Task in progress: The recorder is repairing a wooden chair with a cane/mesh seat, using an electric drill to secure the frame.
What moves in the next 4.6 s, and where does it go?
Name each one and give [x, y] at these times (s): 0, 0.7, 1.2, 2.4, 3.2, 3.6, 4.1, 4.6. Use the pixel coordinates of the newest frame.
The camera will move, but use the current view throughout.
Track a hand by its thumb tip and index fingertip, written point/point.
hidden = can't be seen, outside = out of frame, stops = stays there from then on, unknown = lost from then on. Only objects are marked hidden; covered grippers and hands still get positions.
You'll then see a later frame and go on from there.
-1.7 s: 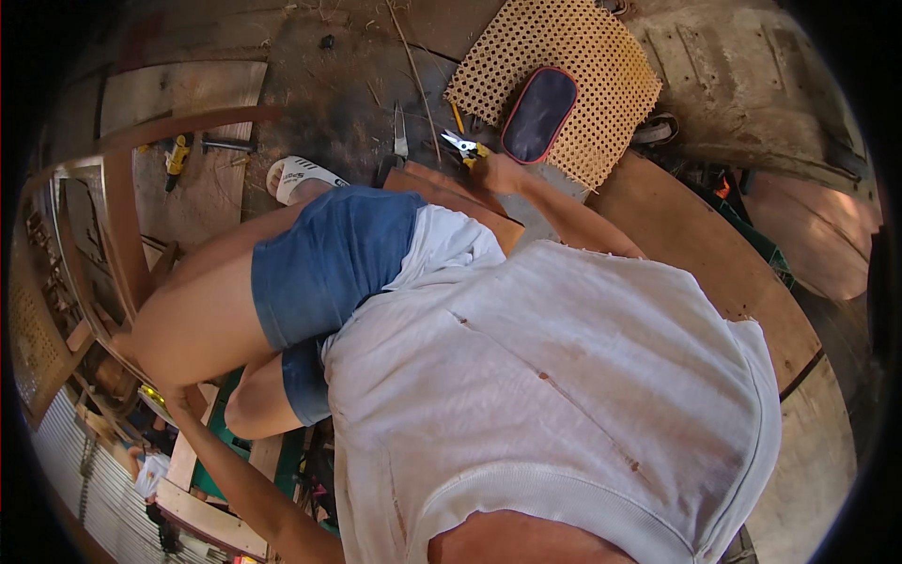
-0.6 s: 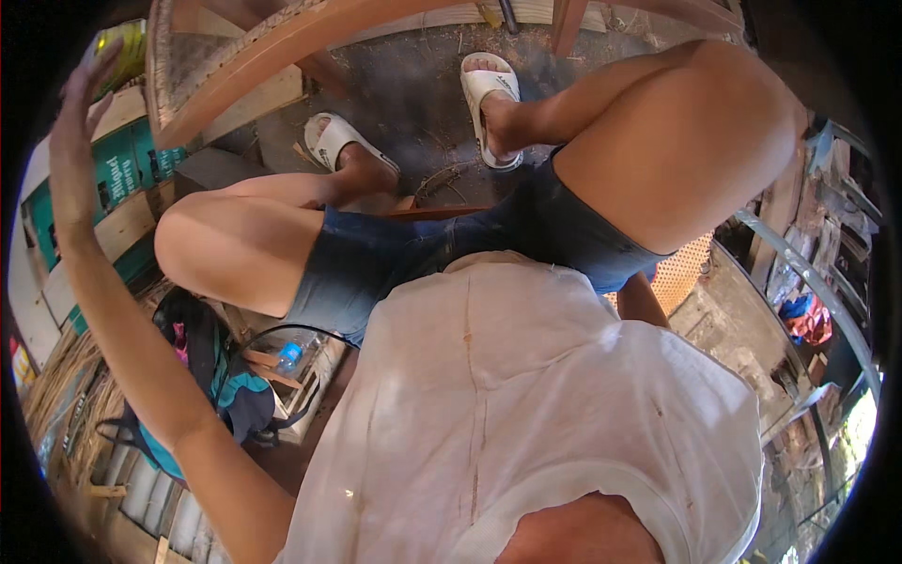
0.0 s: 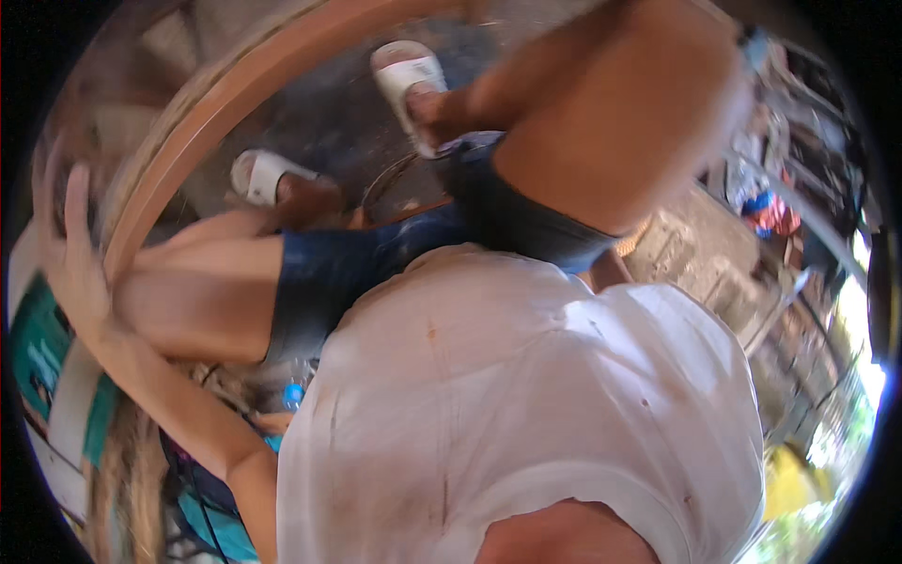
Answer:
dark zip pouch with red trim: hidden [552, 202] [556, 205] [641, 137] [621, 134] [601, 134] [587, 196] [582, 195]
left hand: [81, 176]/[66, 144] [41, 228]/[37, 206] unknown
right hand: [433, 119]/[432, 108] [599, 180]/[613, 188] [567, 215]/[564, 212] [630, 187]/[647, 161] [608, 168]/[599, 159] [594, 208]/[643, 158] [589, 226]/[598, 208] [577, 212]/[589, 204]

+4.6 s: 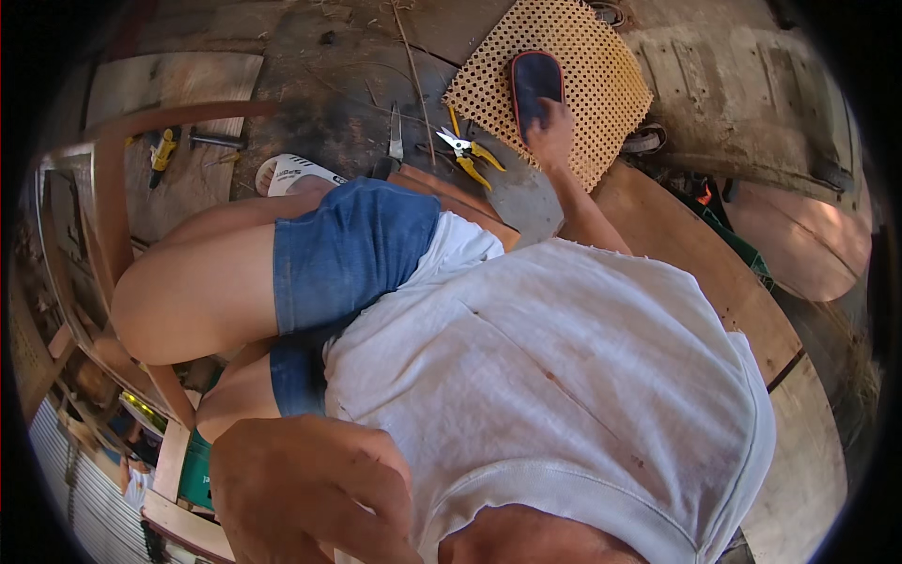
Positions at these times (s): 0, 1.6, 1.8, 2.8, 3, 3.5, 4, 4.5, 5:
thin rattan strip: [416, 82] hidden [360, 526] hidden hidden hidden hidden hidden hidden
left hand: outside outside outside/[396, 563] [431, 477]/[437, 477] [432, 478]/[435, 472] [435, 502]/[427, 516] [436, 472]/[445, 473] [446, 467]/[452, 471] [353, 560]/[339, 537]
right hand: [537, 119]/[542, 100] [257, 471]/[258, 477] [370, 502]/[373, 502] [385, 452]/[392, 442] [386, 449]/[393, 439] [388, 442]/[395, 433] [387, 441]/[395, 433] [391, 444]/[398, 437] [293, 464]/[298, 460]

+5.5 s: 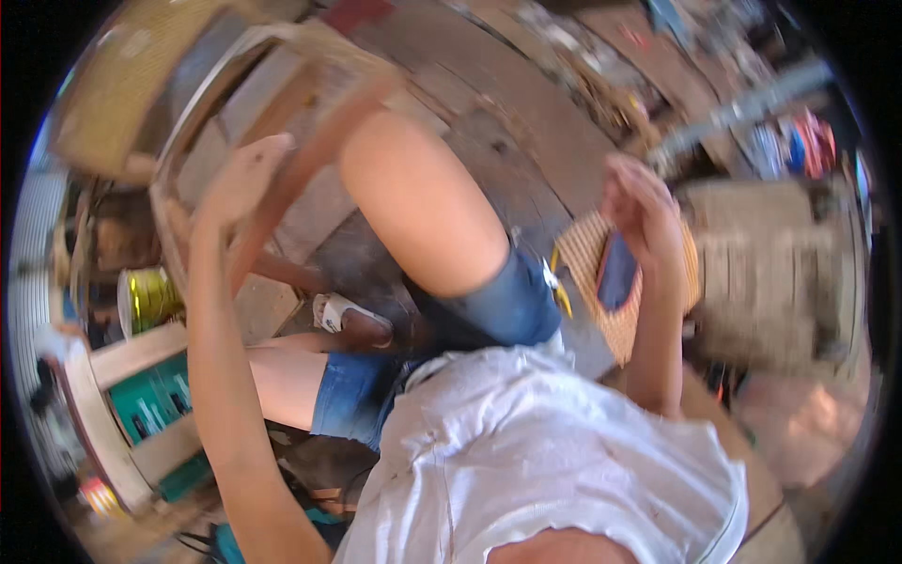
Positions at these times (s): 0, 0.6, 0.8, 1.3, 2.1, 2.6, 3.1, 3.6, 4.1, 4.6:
wooden chair with cane back: [247, 141] [232, 143] [225, 144] [250, 153] [274, 145] [259, 151] [286, 162] [289, 159] [301, 165] [285, 155]
left hand: [289, 149]/[283, 144] [259, 147]/[233, 143] [249, 166]/[229, 164] [280, 183]/[278, 195] [308, 181]/[303, 216] [180, 279]/[169, 278] [196, 285]/[201, 281] [202, 296]/[218, 296] [203, 294]/[218, 297] [176, 284]/[186, 278]
right hand: [625, 169]/[607, 161] [615, 234]/[610, 232] [577, 279]/[570, 275] [562, 299]/[559, 306] [559, 213]/[554, 215] [347, 88]/[355, 53] [296, 50]/[298, 26] [280, 44]/[284, 23] [310, 30]/[324, 17] [309, 23]/[336, 26]

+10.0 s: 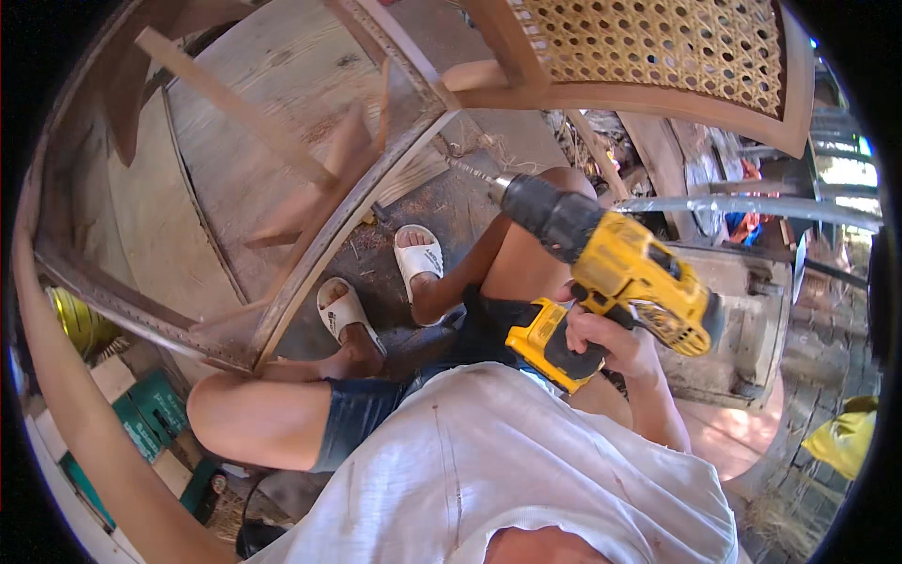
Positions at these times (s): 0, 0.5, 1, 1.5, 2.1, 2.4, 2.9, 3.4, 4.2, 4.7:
wooden chair with cane back: hidden hidden [215, 194] [215, 178] [222, 158] [226, 162] [227, 157] [222, 169] [220, 160] [216, 166]
yellow and black cordless drill: [620, 268] [561, 300] [568, 301] [583, 297] [550, 287] [546, 265] [548, 257] [532, 232] [520, 238] [523, 233]
right hand: [578, 319]/[563, 296] [556, 329]/[546, 303] [549, 347]/[541, 321] [561, 356]/[549, 336] [523, 328]/[510, 296] [493, 319]/[482, 279] [507, 308]/[503, 275] [505, 285]/[509, 263] [499, 289]/[501, 276] [498, 281]/[499, 268]

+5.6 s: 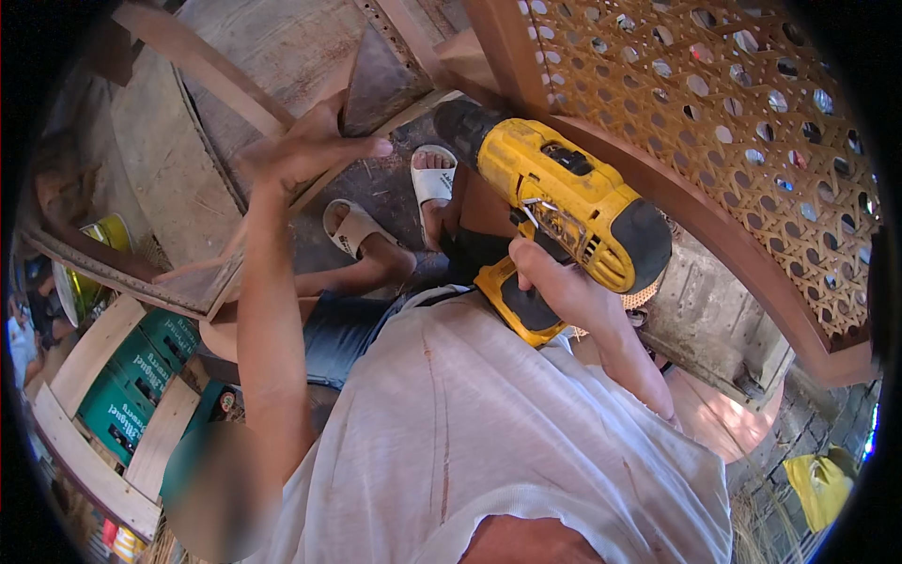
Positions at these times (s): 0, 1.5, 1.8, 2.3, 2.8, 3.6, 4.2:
wooden chair with cane back: [211, 106] [225, 117] [223, 118] [224, 120] [230, 120] stops
left hand: [391, 150]/[376, 97] [390, 146]/[372, 92] [389, 147]/[372, 95] [391, 146]/[374, 96] [419, 145]/[377, 110] [413, 140]/[370, 117] [406, 155]/[373, 106]

